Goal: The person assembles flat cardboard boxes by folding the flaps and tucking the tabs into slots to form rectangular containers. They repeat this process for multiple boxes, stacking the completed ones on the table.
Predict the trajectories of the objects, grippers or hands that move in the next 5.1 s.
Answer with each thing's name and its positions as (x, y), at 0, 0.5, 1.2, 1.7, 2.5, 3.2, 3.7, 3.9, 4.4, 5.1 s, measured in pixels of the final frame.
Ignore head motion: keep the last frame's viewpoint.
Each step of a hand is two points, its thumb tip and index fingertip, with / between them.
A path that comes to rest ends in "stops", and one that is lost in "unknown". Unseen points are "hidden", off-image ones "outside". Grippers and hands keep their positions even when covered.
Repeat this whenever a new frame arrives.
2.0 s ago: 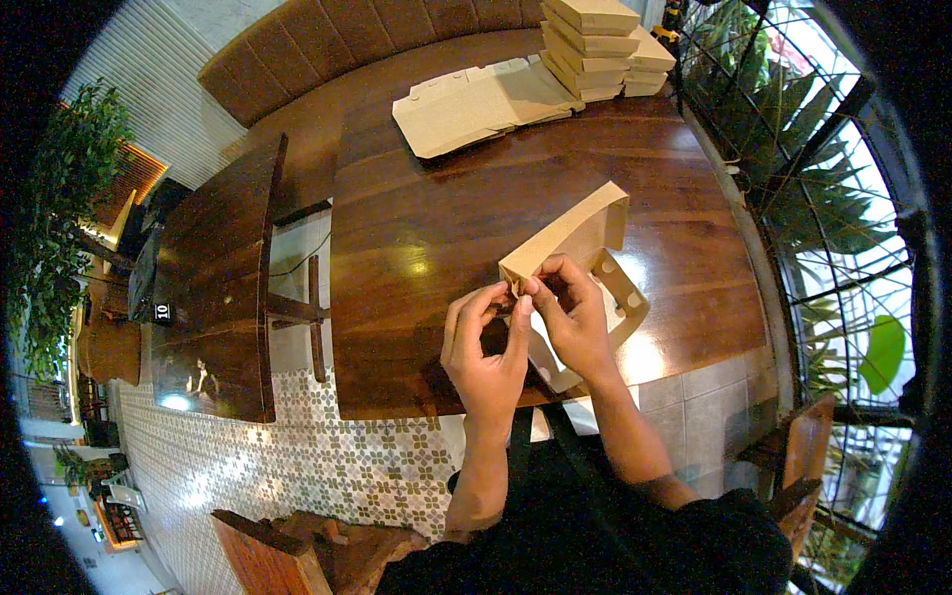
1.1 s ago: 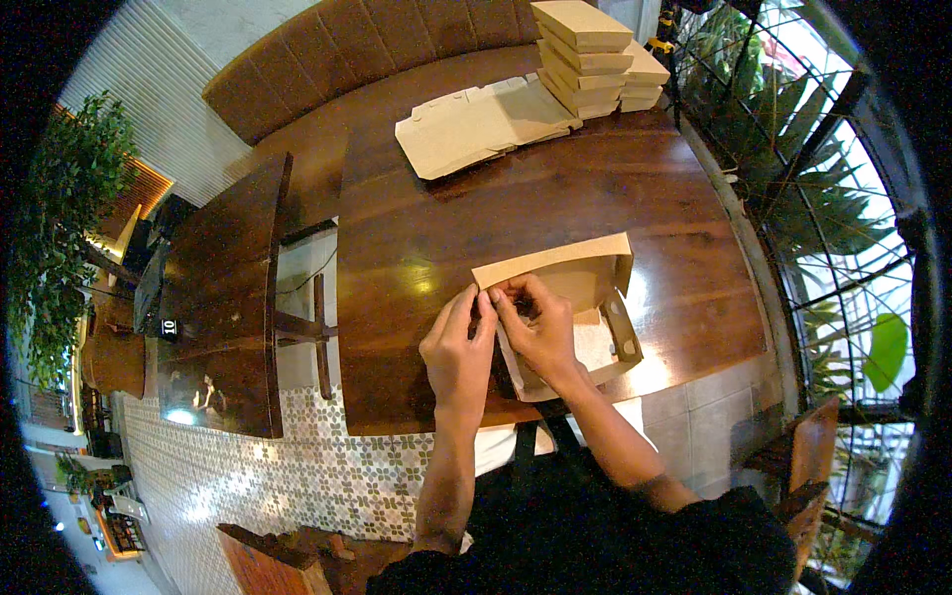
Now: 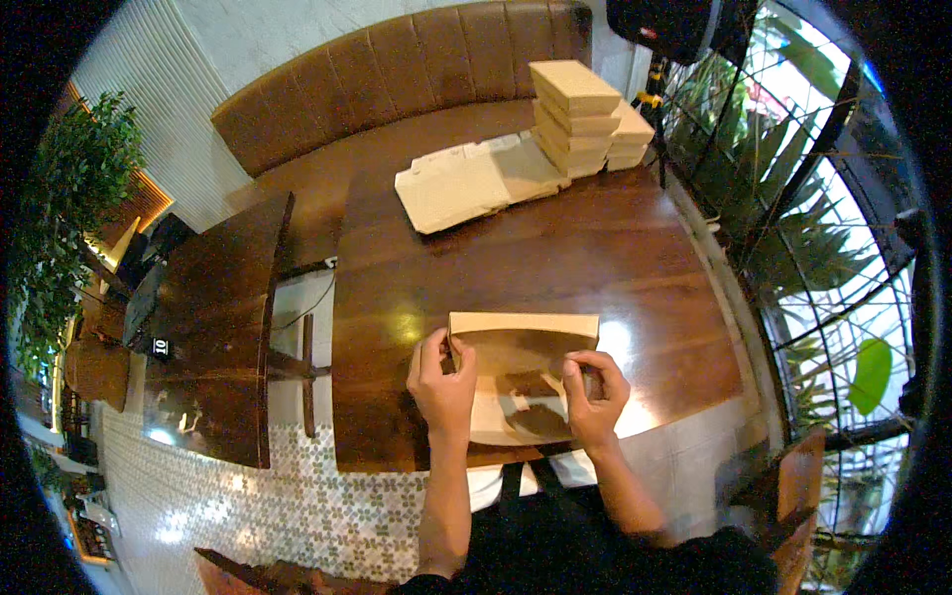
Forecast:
brown cardboard box: (521, 372) (519, 369) (523, 349) (534, 339) (538, 336) (528, 309) (545, 305) (552, 303) (555, 318) (546, 354)
left hand: (454, 341)/(446, 332) (445, 340)/(436, 318) (454, 350)/(439, 326) (481, 379)/(473, 343) (495, 365)/(474, 345) (487, 340)/(480, 335) (548, 376)/(475, 331) (569, 366)/(489, 335) (577, 371)/(533, 325) (541, 363)/(533, 325)
right hand: (569, 363)/(572, 355) (581, 330)/(578, 302) (581, 320)/(581, 300) (596, 340)/(588, 320) (596, 350)/(601, 321) (574, 327)/(582, 310) (574, 355)/(560, 315) (546, 367)/(545, 318) (538, 389)/(617, 282) (534, 403)/(577, 300)

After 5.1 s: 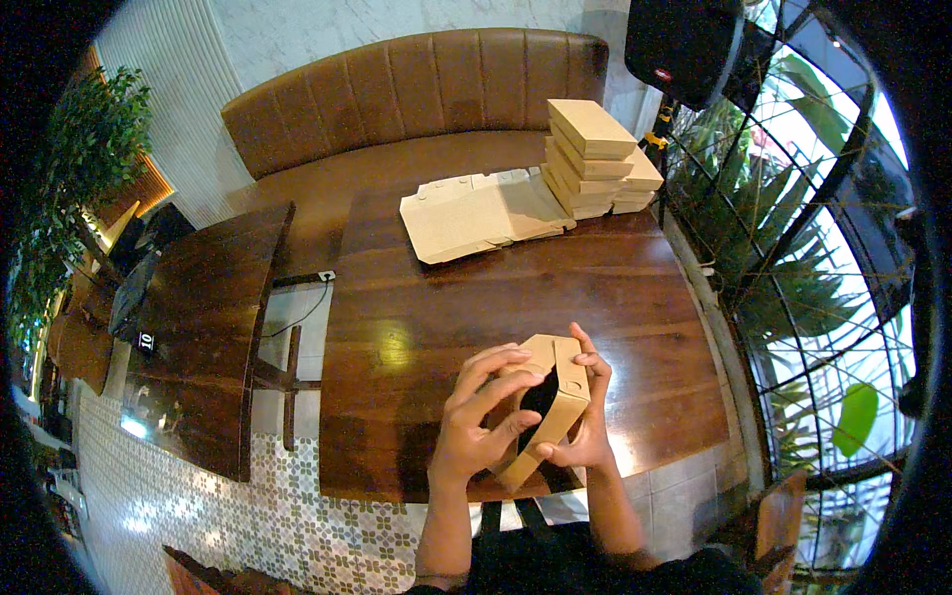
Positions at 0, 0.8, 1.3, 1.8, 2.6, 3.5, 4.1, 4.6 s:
brown cardboard box: (546, 405) (538, 416) (590, 386) (566, 390) (520, 390) (499, 379) (497, 405) (502, 406)
left hand: (542, 414)/(536, 375) (534, 411)/(536, 393) (550, 455)/(555, 389) (537, 434)/(520, 395) (475, 406)/(458, 371) (430, 379)/(443, 369) (480, 395)/(473, 370) (453, 399)/(469, 387)
right hand: (530, 450)/(580, 352) (539, 463)/(565, 357) (639, 369)/(597, 332) (602, 367)/(601, 318) (556, 415)/(573, 342) (568, 362)/(551, 335) (488, 435)/(500, 376) (531, 400)/(514, 369)

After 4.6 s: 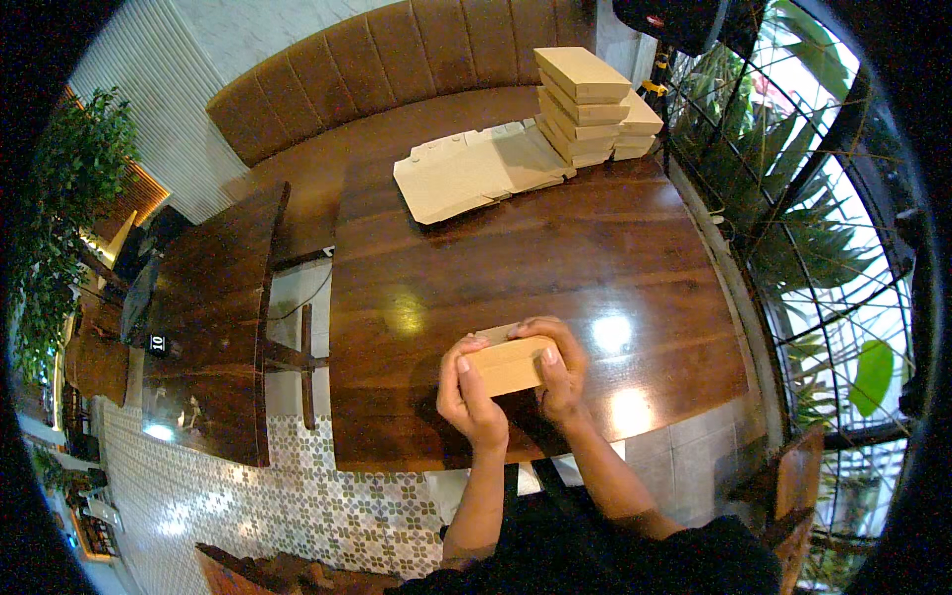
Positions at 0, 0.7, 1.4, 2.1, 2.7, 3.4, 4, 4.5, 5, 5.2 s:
brown cardboard box: (507, 363) (529, 338) (522, 354) (704, 147) (638, 86) stops
flat cardboard box blank: (480, 168) (480, 168) (480, 168) (480, 168) (480, 168) (480, 168) (479, 173) (465, 169) (551, 291) (532, 315)
left hand: (458, 360)/(474, 346) (469, 368)/(440, 323) (495, 332)/(508, 313) (557, 342)/(556, 332) (562, 340)/(559, 329) (487, 247)/(479, 225) (443, 217)/(453, 210) (438, 197)/(439, 196) (494, 355)/(507, 346) (523, 398)/(523, 389)
right hand: (538, 354)/(520, 324) (551, 366)/(550, 315) (530, 382)/(536, 330) (702, 178)/(716, 194) (634, 102)/(657, 116) (635, 319)/(642, 286) (639, 331)/(646, 306) (639, 329)/(647, 305) (617, 335)/(633, 310) (626, 324)/(621, 311)

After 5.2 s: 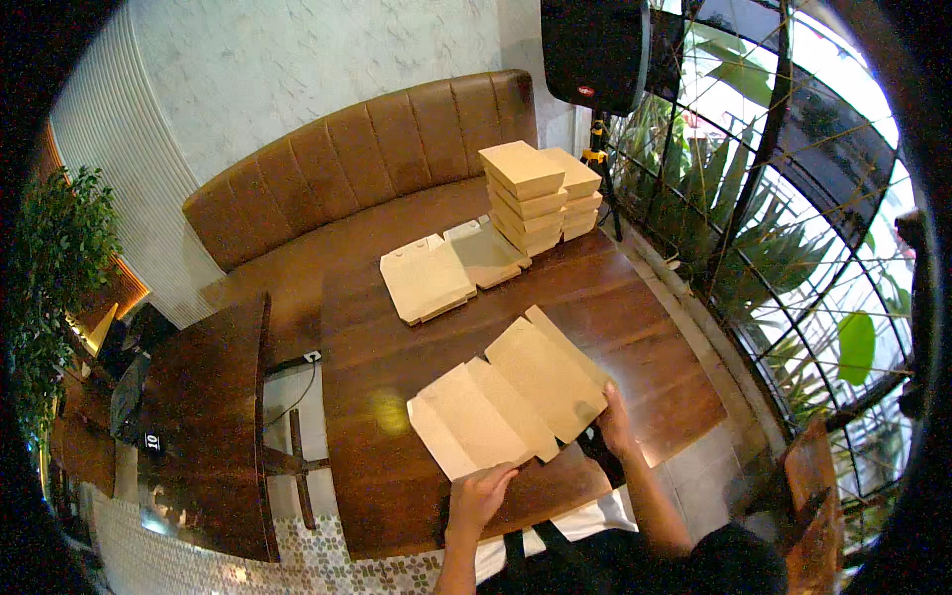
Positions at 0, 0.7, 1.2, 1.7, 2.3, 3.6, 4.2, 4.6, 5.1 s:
flat cardboard box blank: (509, 399) (512, 421) (499, 412) (493, 418) (492, 421) (500, 419) stops
left hand: (513, 472)/(511, 464) (451, 387)/(438, 374) (479, 374)/(449, 336) (508, 357)/(505, 338) (512, 357)/(508, 338) (485, 344)/(499, 340) (486, 345)/(477, 327) (497, 351)/(485, 332) (496, 354)/(490, 331)
right hand: (595, 389)/(589, 379) (540, 356)/(545, 330) (540, 371)/(532, 346) (499, 389)/(503, 355) (506, 412)/(518, 370) (526, 368)/(533, 365) (492, 361)/(486, 336) (532, 347)/(521, 329) (526, 360)/(526, 340)

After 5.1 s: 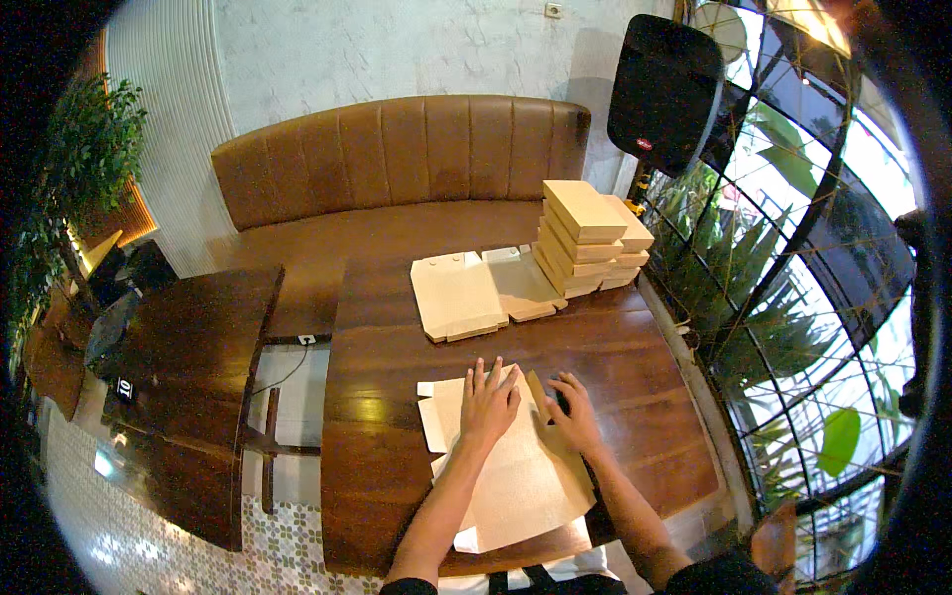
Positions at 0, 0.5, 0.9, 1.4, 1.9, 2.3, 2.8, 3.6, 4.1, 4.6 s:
flat cardboard box blank: (503, 458) (503, 457) (494, 454) (484, 448) (482, 448) (489, 448) (479, 448) (472, 444) (486, 441) (479, 444)
left hand: (515, 389)/(514, 365) (525, 400)/(533, 374) (536, 416)/(537, 380) (529, 418)/(537, 386) (526, 416)/(535, 386) (527, 410)/(524, 380) (535, 417)/(519, 374) (534, 439)/(527, 388) (530, 452)/(521, 382) (528, 415)/(503, 382)
right hand: (546, 402)/(549, 382) (563, 442)/(564, 423) (532, 468)/(537, 440) (525, 469)/(538, 436) (517, 461)/(532, 423) (559, 454)/(571, 424) (531, 490)/(537, 461) (525, 482)/(540, 444) (589, 487)/(603, 462) (581, 483)/(588, 457)

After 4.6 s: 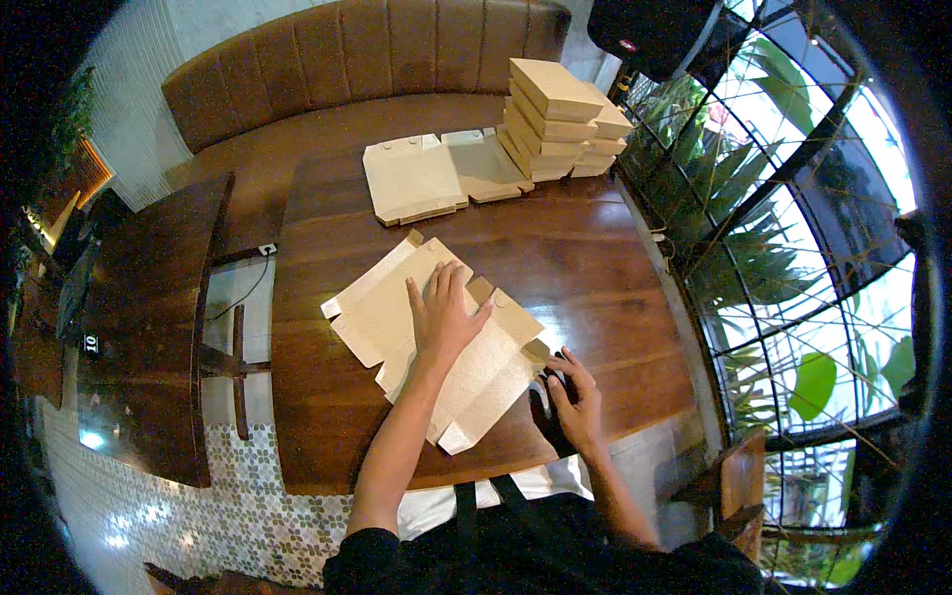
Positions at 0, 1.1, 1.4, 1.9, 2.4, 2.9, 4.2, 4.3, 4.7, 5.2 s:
flat cardboard box blank: (437, 338) (430, 340) (424, 338) (426, 338) (431, 342) (426, 341) (409, 335) stops
left hand: (491, 304)/(463, 268) (528, 349)/(495, 274) (521, 332)/(487, 271) (514, 334)/(487, 274) (495, 309)/(474, 271) (495, 320)/(483, 277) (462, 350)/(476, 304) (464, 349)/(475, 302) (464, 334)/(473, 293) (443, 308)/(451, 283)
right hand: (550, 383)/(557, 354) (543, 393)/(547, 362) (530, 388)/(553, 349) (537, 342)/(556, 319) (502, 367)/(534, 315) (514, 381)/(513, 364) (433, 409)/(481, 332) (445, 394)/(499, 318) (518, 294)/(550, 263) (468, 407)/(465, 391)

